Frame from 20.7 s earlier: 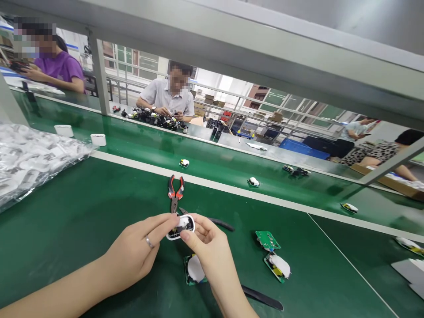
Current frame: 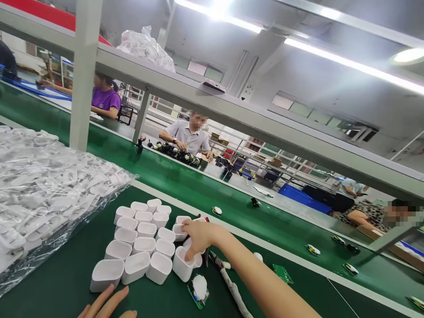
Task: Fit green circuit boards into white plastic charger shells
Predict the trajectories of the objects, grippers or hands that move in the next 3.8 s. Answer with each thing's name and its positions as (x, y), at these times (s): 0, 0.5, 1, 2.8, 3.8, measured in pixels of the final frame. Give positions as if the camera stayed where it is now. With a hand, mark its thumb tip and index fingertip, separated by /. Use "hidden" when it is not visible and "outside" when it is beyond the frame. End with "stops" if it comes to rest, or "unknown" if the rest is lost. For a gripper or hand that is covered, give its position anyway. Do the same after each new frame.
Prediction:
white plastic charger shell: (183, 263) (180, 273) (182, 302) hidden (231, 288)
green circuit board with white pad: (217, 210) (217, 210) (217, 210) (244, 250) (282, 314)
green circuit board with white pad: (199, 289) (199, 289) (200, 298) hidden outside
right hand: (186, 265)/(178, 234) (216, 242)/(206, 239) outside/(196, 281) (242, 237)/(236, 237) (254, 315)/(253, 296)

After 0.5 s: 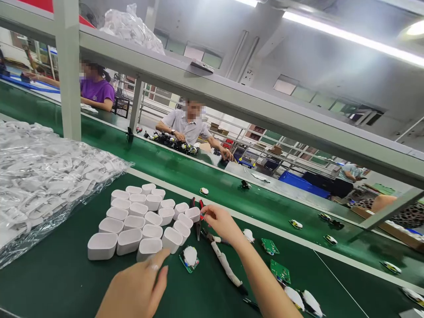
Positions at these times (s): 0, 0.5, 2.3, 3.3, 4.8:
white plastic charger shell: (172, 239) (173, 263) hidden (221, 250) (234, 259)
green circuit board with white pad: (204, 191) (204, 191) (229, 219) (250, 258) (244, 261)
green circuit board with white pad: (189, 258) (191, 262) hidden (209, 283) (209, 283)
left hand: (163, 261)/(173, 247) (162, 276)/(173, 272) unknown
right hand: (206, 216)/(198, 214) (195, 280)/(188, 249) (231, 211)/(226, 212) (236, 270)/(235, 255) (222, 274)/(220, 258)

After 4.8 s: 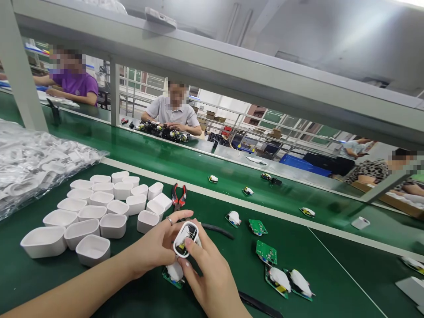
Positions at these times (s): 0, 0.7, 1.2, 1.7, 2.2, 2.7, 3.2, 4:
white plastic charger shell: (186, 239) (206, 219) (196, 191) (188, 167) stops
white plastic charger shell: (148, 221) (148, 221) (148, 221) (156, 220) (165, 220) (174, 225) (174, 229) (175, 233)
green circuit board with white pad: (187, 240) (207, 220) hidden hidden hidden hidden hidden hidden
green circuit board with white pad: (213, 179) (213, 179) (213, 179) (183, 151) (201, 206) (202, 224) (194, 236) (189, 238)
left hand: (181, 262)/(195, 216) (181, 232)/(185, 219) unknown
right hand: (187, 258)/(182, 240) (206, 228)/(218, 201) (206, 171)/(210, 169) (193, 162)/(195, 162) (206, 218)/(209, 204) (206, 232)/(204, 218) (196, 250)/(200, 224) (191, 252)/(195, 228)

